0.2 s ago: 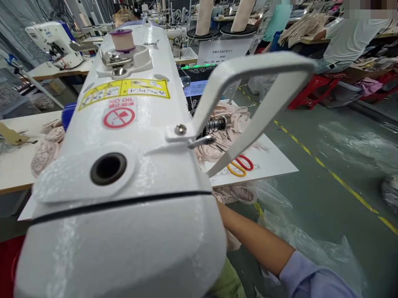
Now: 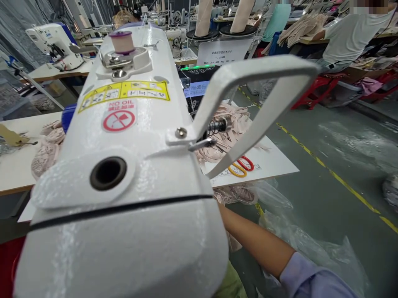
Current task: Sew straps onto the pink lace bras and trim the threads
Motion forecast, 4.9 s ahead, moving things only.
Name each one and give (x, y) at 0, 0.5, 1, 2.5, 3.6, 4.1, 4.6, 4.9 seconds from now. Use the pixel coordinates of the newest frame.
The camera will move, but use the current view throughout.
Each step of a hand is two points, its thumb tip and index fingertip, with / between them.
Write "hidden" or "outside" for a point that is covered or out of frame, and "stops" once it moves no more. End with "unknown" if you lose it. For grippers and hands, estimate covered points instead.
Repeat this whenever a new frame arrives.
pink lace bra: hidden hidden (211, 209) (186, 227) (201, 286) outside (187, 250) (182, 226)
left hand: (166, 235)/(166, 219) (166, 234)/(167, 219) (163, 234)/(165, 218) (167, 239)/(170, 226) (171, 279)/(178, 274) unknown

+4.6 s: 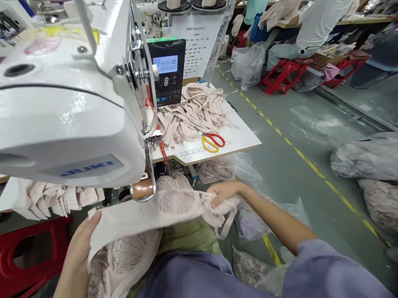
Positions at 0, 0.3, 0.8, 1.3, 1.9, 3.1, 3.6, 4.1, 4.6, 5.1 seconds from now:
pink lace bra: (165, 214) (164, 198) (168, 200) (174, 193) stops
pink lace bra: (124, 261) (124, 261) (124, 261) (105, 276) (108, 278) (93, 297) (147, 284) (158, 275) (169, 258) (169, 256)
left hand: (105, 211)/(112, 210) (122, 195)/(122, 202) (94, 239)/(91, 232) unknown
right hand: (214, 209)/(212, 207) (191, 182)/(194, 181) (175, 201)/(170, 179) (137, 224)/(138, 218) (131, 222)/(133, 220) (217, 203)/(221, 212) (220, 211)/(222, 214) (209, 200)/(208, 200) (183, 224)/(184, 224) (174, 245)/(168, 245)

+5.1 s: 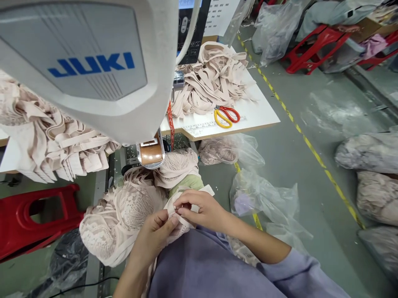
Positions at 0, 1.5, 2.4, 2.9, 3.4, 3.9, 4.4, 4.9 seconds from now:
red and yellow scissors: (224, 114) (224, 114) (228, 110) (221, 109) (232, 130) (189, 208) (186, 205) (187, 205)
pink lace bra: (177, 217) (178, 210) (172, 202) (172, 197) (171, 191) (161, 200) (163, 196) (165, 198)
left hand: (180, 216)/(182, 225) (175, 209)/(175, 207) (167, 203)/(165, 205) unknown
right hand: (179, 209)/(174, 209) (174, 197)/(181, 208) (208, 119)/(203, 116) (226, 108)/(227, 100) (229, 139)/(228, 133) (197, 217)/(187, 205) (198, 212)/(187, 204) (202, 211)/(188, 204)

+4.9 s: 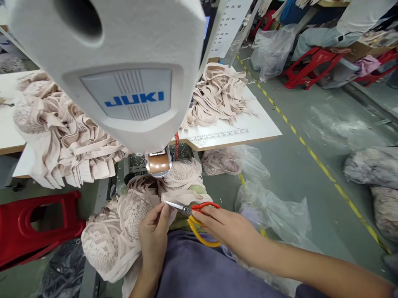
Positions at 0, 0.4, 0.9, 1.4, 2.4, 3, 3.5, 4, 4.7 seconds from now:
red and yellow scissors: (194, 215) (198, 216) (194, 215) (196, 211) (217, 134) stops
left hand: (168, 207)/(168, 202) (166, 207)/(167, 203) (166, 207)/(167, 202) (166, 206)/(166, 203) (167, 207)/(168, 206) (169, 208)/(171, 210) stops
right hand: (208, 222)/(194, 214) (211, 225)/(201, 213) (208, 222)/(196, 214) (209, 219)/(196, 208) (184, 181)/(184, 181) (181, 202)/(176, 203) (175, 204)/(179, 207) (186, 188)/(188, 195) (182, 226)/(187, 221)

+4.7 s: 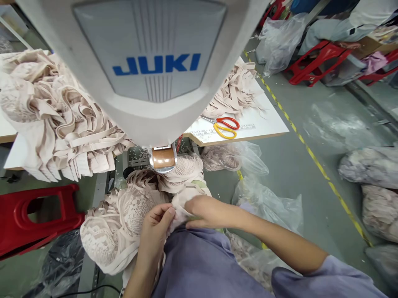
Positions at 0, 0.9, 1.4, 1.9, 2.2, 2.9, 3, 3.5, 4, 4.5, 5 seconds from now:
pink lace bra: (180, 207) (206, 168) (193, 166) (178, 178) (177, 185) (170, 191) stops
pink lace bra: (116, 225) (116, 225) (116, 225) (116, 225) (116, 225) (107, 254) (95, 265) (90, 267) (99, 262) stops
left hand: (172, 211)/(174, 209) (190, 179)/(188, 169) (177, 176)/(176, 169) (183, 192)/(184, 189) (98, 236)/(100, 226) (64, 257)/(77, 246) (67, 263)/(79, 249) (90, 263)/(96, 249) (94, 258)/(104, 259) (100, 256)/(108, 262) (103, 255)/(112, 257)
right hand: (184, 223)/(189, 217) (224, 149)/(227, 156) (205, 151)/(207, 148) (188, 183)/(186, 171) (179, 186)/(178, 176) (131, 207)/(130, 204) (119, 221)/(118, 219) (94, 252)/(94, 252) (100, 253)/(103, 254) (101, 243)/(113, 250) (103, 252)/(99, 254)

